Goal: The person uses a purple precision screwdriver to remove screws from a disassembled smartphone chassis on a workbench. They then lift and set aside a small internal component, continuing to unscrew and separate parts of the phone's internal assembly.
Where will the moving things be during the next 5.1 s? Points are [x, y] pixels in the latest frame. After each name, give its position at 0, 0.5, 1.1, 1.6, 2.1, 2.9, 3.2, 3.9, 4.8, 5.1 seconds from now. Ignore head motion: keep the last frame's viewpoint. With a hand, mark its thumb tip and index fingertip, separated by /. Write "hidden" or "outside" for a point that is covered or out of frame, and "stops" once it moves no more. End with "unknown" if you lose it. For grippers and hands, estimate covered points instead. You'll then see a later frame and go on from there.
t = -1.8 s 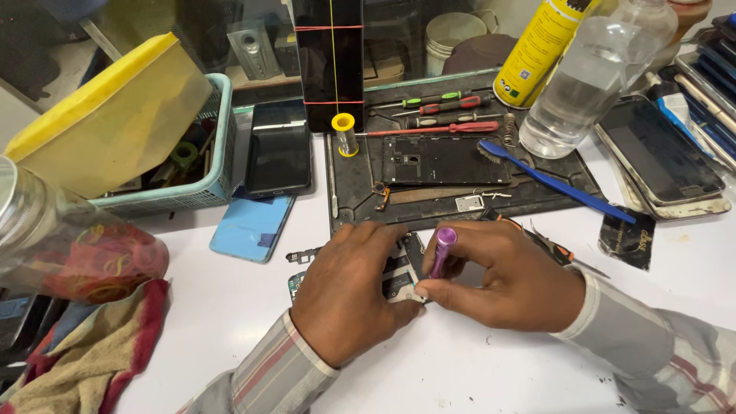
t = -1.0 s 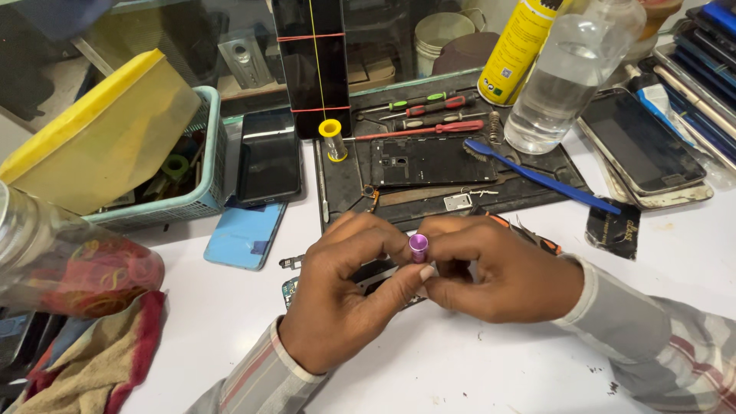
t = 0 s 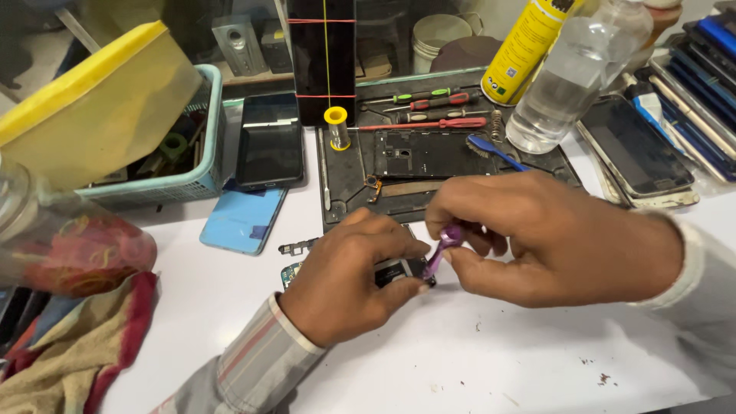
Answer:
purple precision screwdriver: [439, 252] [420, 271] [423, 273] [414, 235] [427, 251] [432, 239] [427, 247] [430, 240] [428, 240] [432, 248]
disassembled smartphone chassis: [370, 276] [369, 274] [367, 274] [353, 272] stops
left hand: [419, 292]/[423, 259] [404, 292]/[410, 261] [407, 293]/[412, 266] [429, 281]/[424, 269] [400, 289]/[410, 275] [426, 285]/[424, 266] [403, 286]/[403, 282] [420, 285]/[420, 272] [422, 293]/[417, 278] [424, 290]/[419, 280]
right hand: [459, 266]/[443, 244] [446, 265]/[410, 252] [439, 270]/[442, 247] [410, 256]/[402, 226] [428, 268]/[433, 263] [422, 264]/[414, 234] [423, 267]/[424, 258] [408, 267]/[439, 250] [404, 257]/[448, 246] [429, 268]/[417, 261]

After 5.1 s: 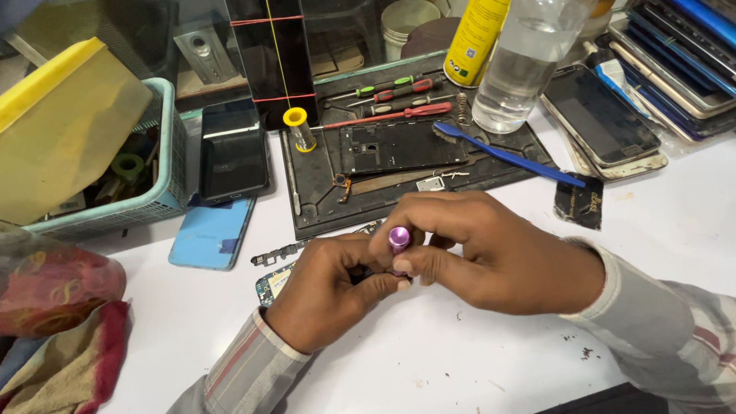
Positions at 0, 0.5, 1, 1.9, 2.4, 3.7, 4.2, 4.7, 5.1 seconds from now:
purple precision screwdriver: [399, 245] [403, 241] [413, 241] [478, 132] [471, 132] [455, 153] [472, 172] [460, 213] [455, 218]
disassembled smartphone chassis: [331, 270] [330, 272] [338, 273] [348, 269] [353, 274] [352, 290] stops
left hand: [404, 285]/[399, 275] [384, 286]/[397, 267] [383, 282]/[391, 271] [374, 285]/[358, 241] [380, 320]/[352, 233] [373, 308]/[358, 234] [380, 316]/[364, 235] [387, 330]/[369, 230] [387, 331]/[370, 232]
right hand: [397, 266]/[386, 259] [390, 265]/[422, 247] [405, 267]/[397, 259] [471, 118]/[460, 123] [472, 151]/[468, 155] [454, 155]/[448, 150] [468, 171]/[462, 167] [460, 213]/[452, 206] [450, 220]/[446, 213]

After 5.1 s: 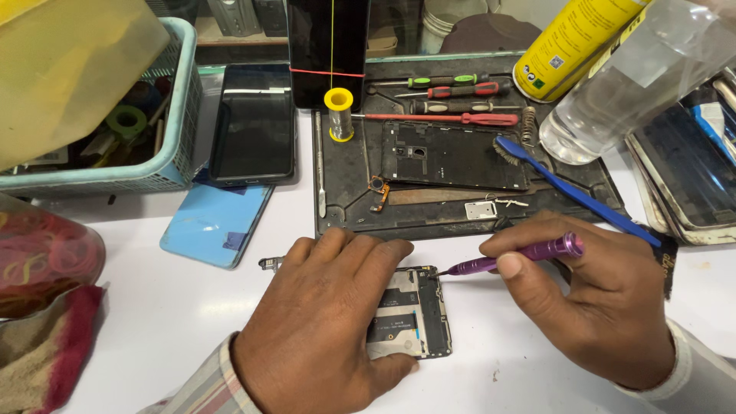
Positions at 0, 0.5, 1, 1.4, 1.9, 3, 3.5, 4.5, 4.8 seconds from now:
purple precision screwdriver: [511, 259] [509, 270] [500, 271] [501, 271] [499, 274] [453, 252] [463, 241] [430, 240] [451, 236]
left hand: [404, 373]/[402, 252] [400, 373]/[403, 246] [401, 376]/[404, 247] [401, 374]/[407, 259] [399, 373]/[413, 273] [430, 290]/[426, 267] [435, 283]/[433, 257] [427, 275]/[424, 255] [432, 281]/[427, 258]
right hand: [505, 260]/[499, 249] [497, 275]/[496, 256] [491, 275]/[486, 260] [492, 275]/[487, 260] [487, 281]/[485, 266] [419, 275]/[457, 265] [423, 255]/[456, 238] [445, 282]/[441, 232] [425, 253]/[442, 233]

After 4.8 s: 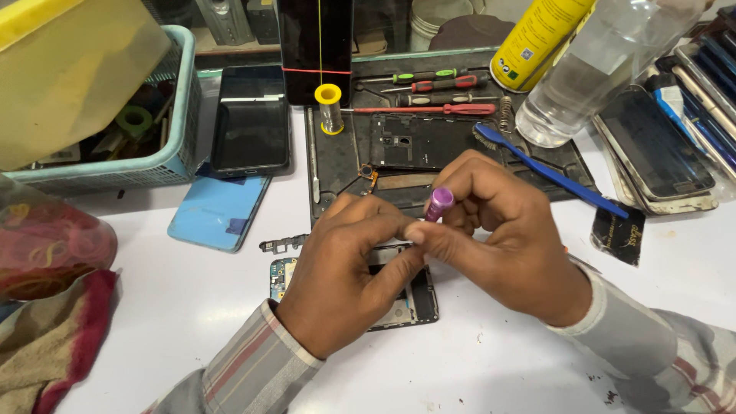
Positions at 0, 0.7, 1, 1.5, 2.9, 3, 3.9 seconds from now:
purple precision screwdriver: [434, 213] [438, 222] [441, 226] [431, 230] [481, 159] stops
left hand: [419, 255]/[414, 235] [424, 256]/[417, 240] [427, 258]/[418, 244] [382, 281]/[384, 241] [375, 259]/[374, 243] stops
right hand: [410, 229]/[426, 211] [435, 240]/[426, 221] [411, 247]/[441, 230] [424, 243]/[416, 230] [477, 165]/[480, 147] stops

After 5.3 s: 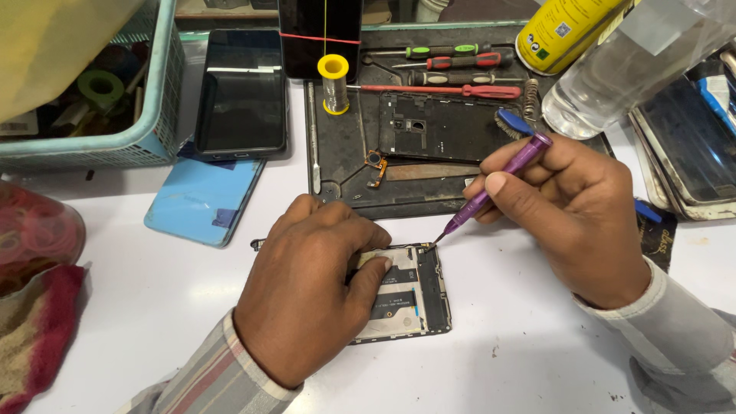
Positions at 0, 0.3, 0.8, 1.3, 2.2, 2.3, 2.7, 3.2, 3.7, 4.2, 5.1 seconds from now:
purple precision screwdriver: [491, 190] [491, 190] [492, 191] [500, 188] [494, 201] [494, 201] [493, 204] [494, 225] [476, 216] [478, 207] [456, 203]
left hand: [382, 266]/[384, 247] [382, 266]/[381, 252] [395, 275]/[408, 255] [405, 284]/[418, 259] [385, 293]/[400, 273] [385, 291]/[400, 273] [386, 291]/[398, 273] [388, 287]/[399, 269] [399, 281]/[413, 256] [445, 246]/[443, 228] [440, 247]/[429, 224]
right hand: [499, 181]/[491, 163] [500, 182]/[490, 164] [498, 183]/[490, 167] [503, 179]/[498, 160] [489, 207]/[486, 186] [489, 207]/[486, 187] [488, 209]/[483, 188] [482, 231]/[474, 209] [449, 231]/[471, 217] [449, 234]/[466, 197] [457, 217]/[438, 191]

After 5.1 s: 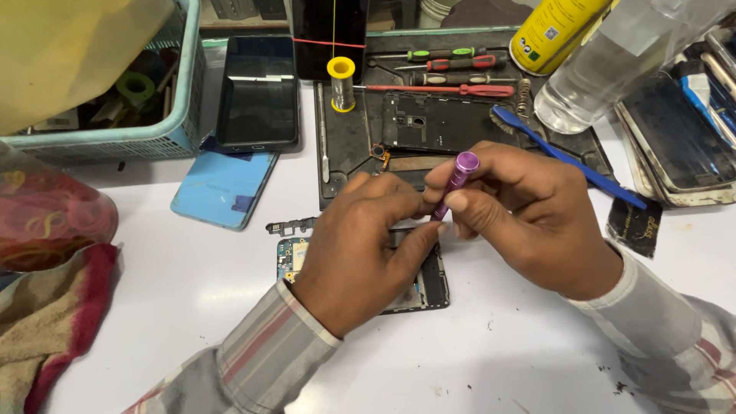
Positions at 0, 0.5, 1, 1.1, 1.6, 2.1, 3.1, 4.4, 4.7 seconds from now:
purple precision screwdriver: [452, 190] [468, 190] [452, 203] [453, 200] [458, 195] [456, 194] [455, 187] [463, 199] [467, 196]
left hand: [438, 231]/[429, 210] [389, 254]/[388, 231] [436, 241]/[436, 218] [436, 242]/[434, 217] [430, 243]/[416, 212] [441, 237]/[429, 223] [435, 235]/[433, 220] [433, 238]/[432, 229] [428, 243]/[427, 232]
right hand: [454, 202]/[436, 179] [433, 197]/[468, 189] [459, 214]/[439, 188] [454, 206]/[443, 191] [433, 202]/[476, 194] [458, 207]/[443, 185] [464, 199]/[443, 166] [468, 212]/[453, 178] [455, 204]/[463, 194]

